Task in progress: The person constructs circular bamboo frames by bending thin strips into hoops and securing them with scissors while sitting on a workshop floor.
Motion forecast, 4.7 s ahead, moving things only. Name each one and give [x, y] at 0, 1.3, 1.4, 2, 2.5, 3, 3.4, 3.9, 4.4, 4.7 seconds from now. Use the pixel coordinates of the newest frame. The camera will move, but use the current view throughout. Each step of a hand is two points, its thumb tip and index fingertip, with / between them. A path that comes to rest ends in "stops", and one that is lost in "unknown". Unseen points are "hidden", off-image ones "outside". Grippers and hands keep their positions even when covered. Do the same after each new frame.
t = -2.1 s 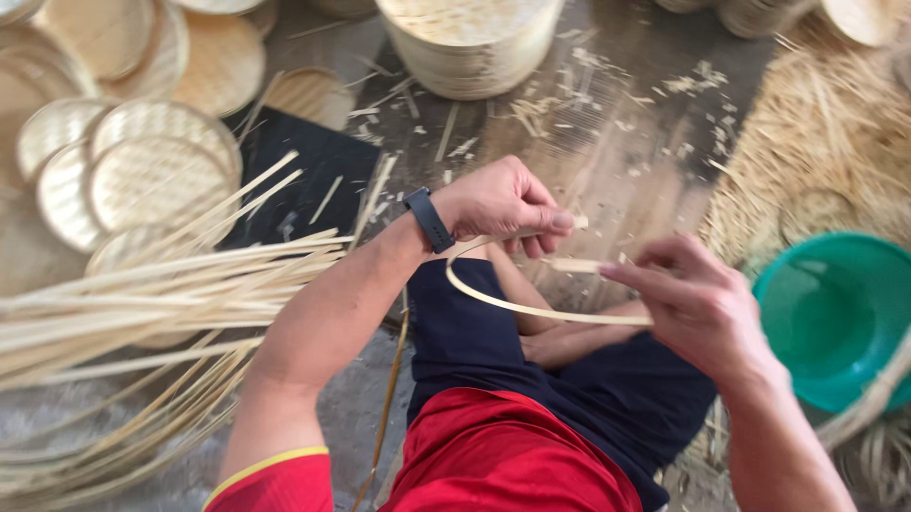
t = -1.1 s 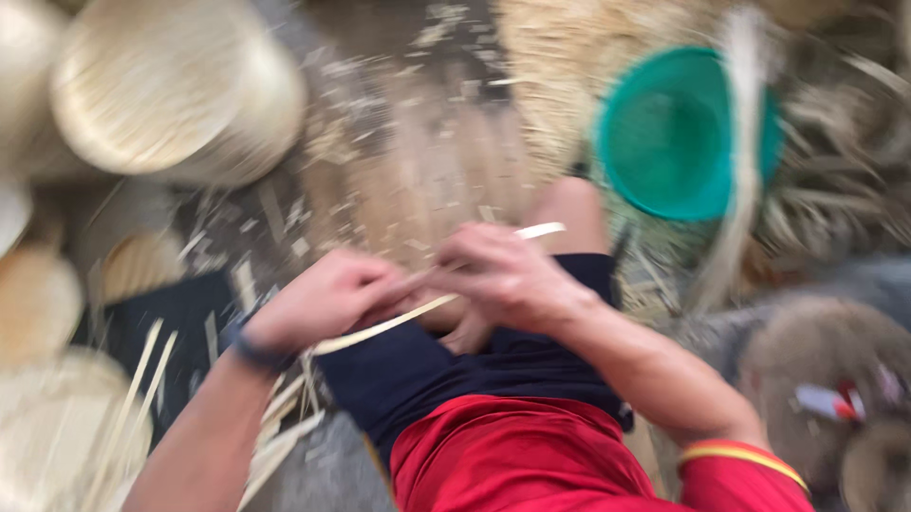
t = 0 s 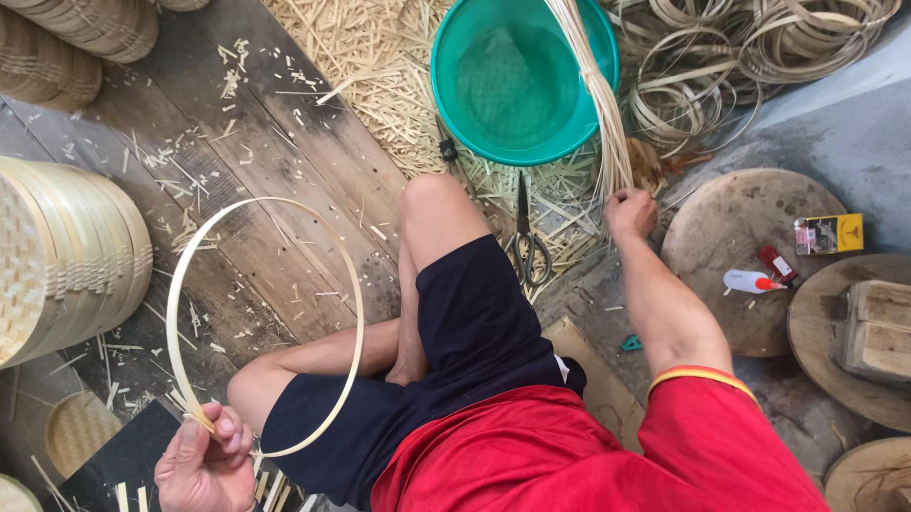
bamboo strip hoop: [265, 327] [279, 302] [280, 300] [286, 295] [268, 322] [266, 314] [266, 318] [271, 316] stops
left hand: [189, 431]/[214, 416] [207, 400]/[233, 387] [208, 397]/[233, 384] [214, 387]/[238, 376] [198, 436]/[222, 420] [197, 430]/[224, 412] [194, 437]/[221, 418] [202, 432]/[226, 417] [205, 436]/[227, 418] [209, 428]/[232, 412]
right hand: [612, 198]/[614, 198] [635, 220]/[638, 212] [648, 218]/[651, 212] [679, 232]/[694, 232] [577, 235]/[577, 234] [541, 243]/[546, 244] [535, 223]/[539, 226] [604, 213]/[608, 216] [611, 202]/[615, 199] [612, 207]/[616, 209]

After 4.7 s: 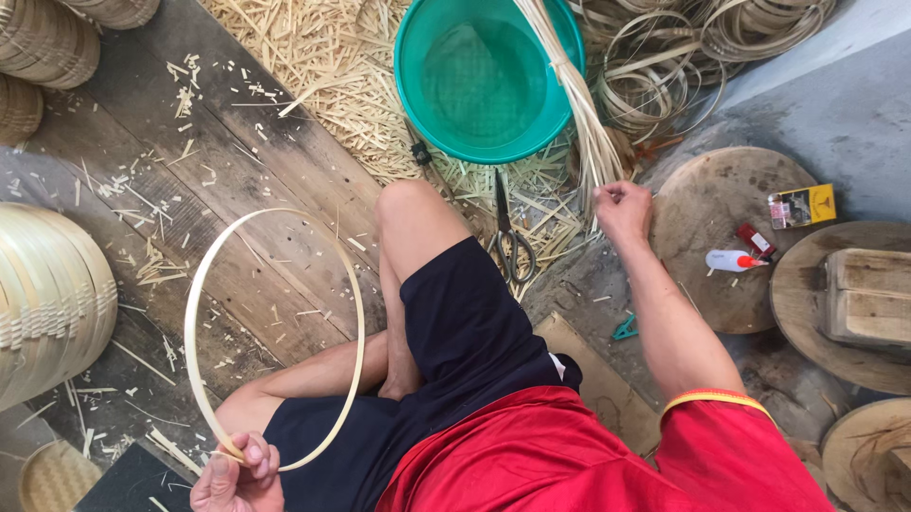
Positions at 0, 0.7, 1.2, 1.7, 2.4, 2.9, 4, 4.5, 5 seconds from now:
bamboo strip hoop: [275, 340] [287, 339] [288, 340] [292, 343] [262, 279] [267, 310] [275, 321] [312, 314] [332, 306]
thin bamboo binding strip: hidden hidden hidden [655, 257] [670, 267] [366, 345] [365, 354] [391, 299] [307, 347]
tied bundle of thin bamboo strips: [564, 68] [535, 90] [530, 90] [537, 90] stops
left hand: [221, 462]/[242, 443] [234, 461]/[253, 444] [235, 461]/[257, 442] [239, 466]/[259, 448] [192, 414]/[213, 389] [200, 428]/[221, 407] [301, 388]/[314, 372] [335, 374]/[348, 366] [347, 352]/[354, 340]
right hand: [600, 193]/[604, 194] [629, 182]/[630, 178] [607, 181]/[611, 176] [642, 218]/[642, 214] [674, 285]/[663, 263] [397, 340]/[387, 328] [345, 367]/[353, 360] [311, 331]/[324, 322] [291, 370]/[288, 359]

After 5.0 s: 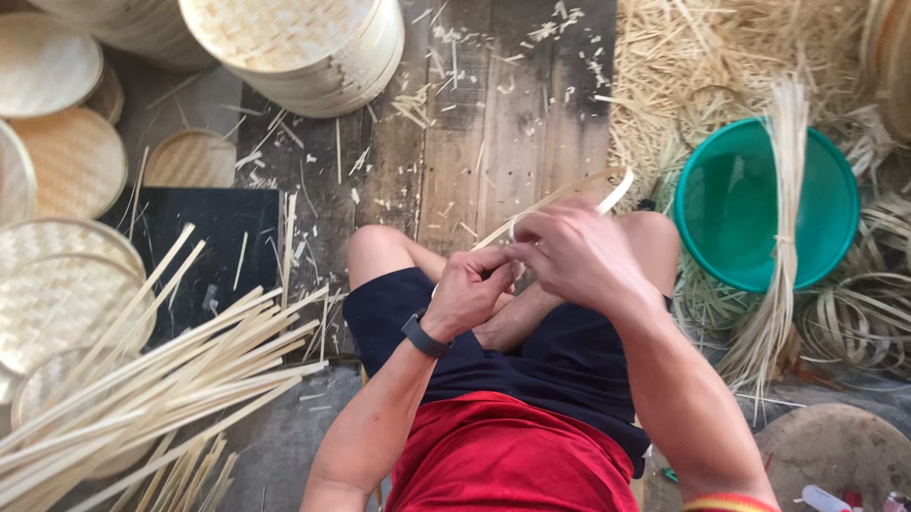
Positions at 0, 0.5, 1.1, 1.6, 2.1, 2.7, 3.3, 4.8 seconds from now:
bamboo strip hoop: [541, 228] [573, 246] [511, 221] [568, 245] [487, 209] [595, 255] [526, 204] [493, 313]
thin bamboo binding strip: [515, 235] [629, 287] [446, 208] [574, 252] [436, 230] [549, 200] [414, 275] [492, 207]
left hand: [517, 266]/[524, 264] [516, 272]/[525, 281] [485, 266]/[493, 264] [476, 292]/[488, 298] [464, 267]/[470, 269] [513, 303]/[521, 305] [473, 249]/[483, 231] [454, 232]/[457, 237]
right hand: [516, 236]/[522, 227] [558, 224]/[563, 238] [511, 273]/[511, 260] [481, 247]/[484, 257] [485, 278]/[489, 257] [494, 224]/[494, 241] [496, 273]/[493, 265] [470, 196]/[482, 206]

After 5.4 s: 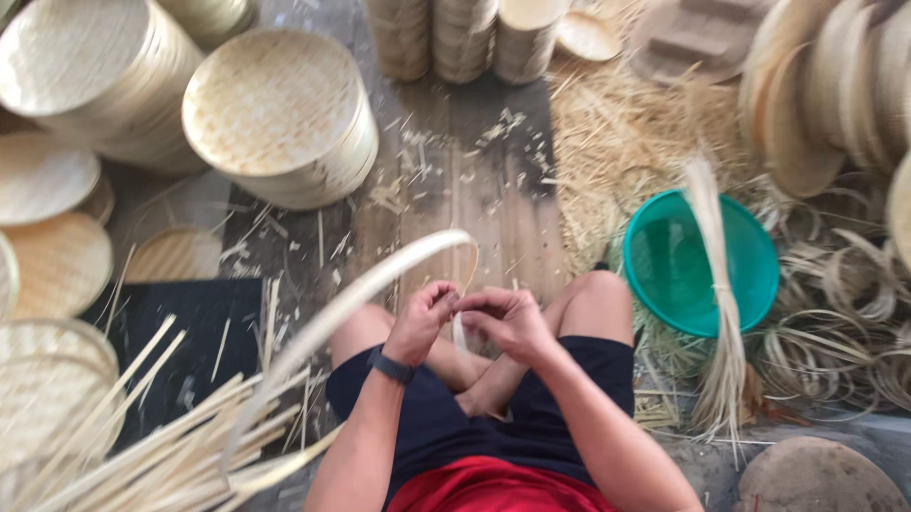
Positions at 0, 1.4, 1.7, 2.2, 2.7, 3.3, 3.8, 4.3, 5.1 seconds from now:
bamboo strip hoop: [349, 356] [379, 271] [395, 294] [468, 231] [574, 344] [566, 343] [579, 362] [577, 363] [557, 349]
thin bamboo binding strip: [458, 327] [500, 264] [515, 288] [505, 219] [468, 244] [483, 281] [467, 287] [471, 289] hidden
left hand: [456, 295]/[462, 294] [484, 322]/[483, 351] [506, 354]/[499, 377] [437, 292]/[431, 286] [466, 310]/[466, 319] [456, 303]/[464, 315] [461, 270]/[483, 313] [455, 257]/[472, 304] [448, 269]/[448, 300]
right hand: [468, 315]/[462, 306] [502, 270]/[486, 286] [515, 249]/[508, 265] [513, 233]/[493, 250] [471, 232]/[463, 249] [493, 279]/[502, 273] [482, 314]/[506, 291] [484, 292]/[489, 281] [541, 247]/[575, 257]

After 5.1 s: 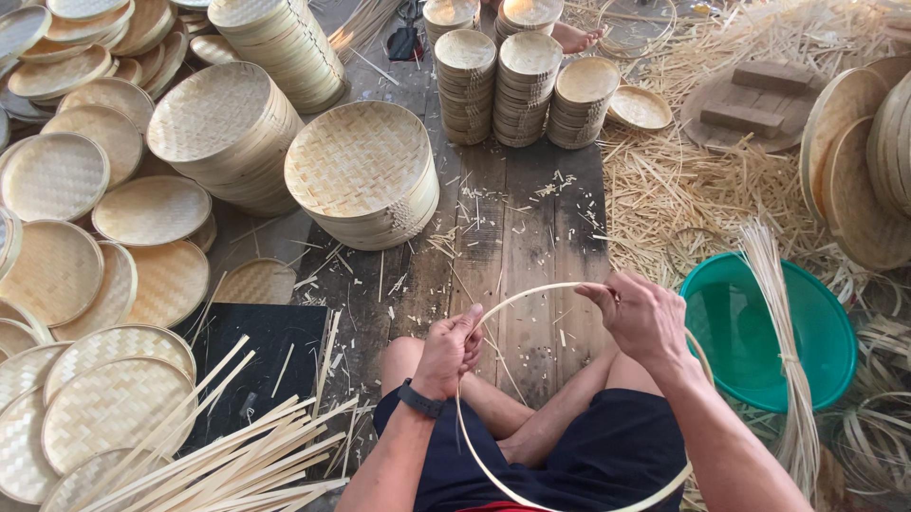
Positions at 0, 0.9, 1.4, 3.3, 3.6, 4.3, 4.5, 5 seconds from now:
bamboo strip hoop: [584, 401] [552, 344] [589, 224] stops
bamboo strip hoop: hidden hidden hidden [597, 385] [631, 378] [534, 335] [520, 342] [515, 347]
thin bamboo binding strip: hidden hidden hidden hidden [788, 338] [651, 316] [606, 336] [595, 347]
left hand: [480, 310]/[479, 339] [418, 335]/[424, 329] [293, 451]/[263, 437] [339, 448]/[339, 450] [270, 444]/[264, 446] [420, 292]/[436, 275] [490, 284]/[495, 294] [526, 314]/[521, 328]
right hand: [568, 293]/[601, 307] [651, 309]/[650, 317] [533, 351]/[537, 350] unknown

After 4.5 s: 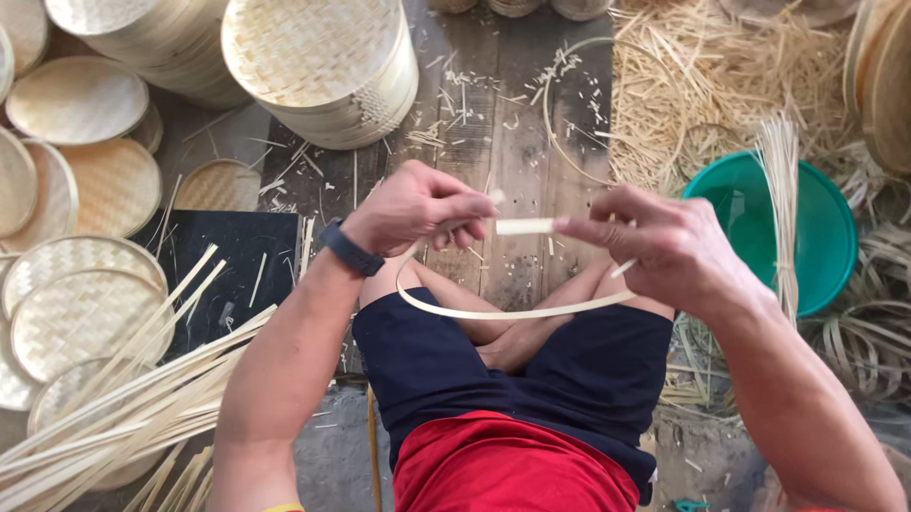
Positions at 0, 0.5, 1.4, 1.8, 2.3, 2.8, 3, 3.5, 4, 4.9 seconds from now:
bamboo strip hoop: [520, 270] [514, 274] [528, 293] [535, 298] [510, 178] [532, 171] [521, 180] [548, 232] [508, 233] [563, 257]
thin bamboo binding strip: [623, 267] [608, 277] [714, 225] [666, 240] [619, 253] [499, 244] [501, 251] [512, 251] [471, 217] [469, 191]
left hand: [485, 201]/[493, 211] [528, 236]/[523, 250] [527, 271]/[531, 289] [492, 283]/[500, 303] [400, 210]/[422, 214] [475, 245]/[491, 245] [487, 254]/[499, 248] [503, 275]/[514, 277] [512, 272]/[518, 270] [510, 293]/[524, 283]
right hand: [624, 239]/[560, 223] [611, 260]/[555, 238] [597, 257]/[618, 247] [638, 254]/[636, 248] [638, 250]/[628, 258] [512, 254]/[511, 245] [507, 252]/[505, 244] [513, 236]/[520, 237] [519, 249]/[527, 234] [500, 221]/[501, 236]

